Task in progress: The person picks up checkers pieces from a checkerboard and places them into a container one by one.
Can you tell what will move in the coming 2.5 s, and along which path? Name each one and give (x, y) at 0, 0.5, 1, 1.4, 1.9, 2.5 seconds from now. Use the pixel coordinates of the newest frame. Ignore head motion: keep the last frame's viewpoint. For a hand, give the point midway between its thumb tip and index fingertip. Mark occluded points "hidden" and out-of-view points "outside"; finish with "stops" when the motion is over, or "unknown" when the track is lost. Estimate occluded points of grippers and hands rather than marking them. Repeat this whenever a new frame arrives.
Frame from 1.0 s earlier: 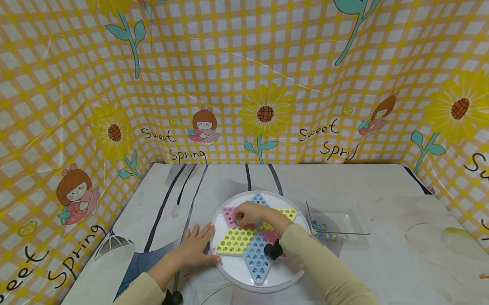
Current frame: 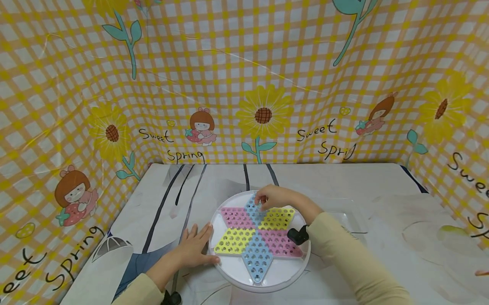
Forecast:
small glass marble: (259, 206) (275, 202) (292, 199) (308, 199) (324, 202) hidden
right hand: (272, 207) (287, 202) (304, 200) (320, 200) (335, 203) unknown

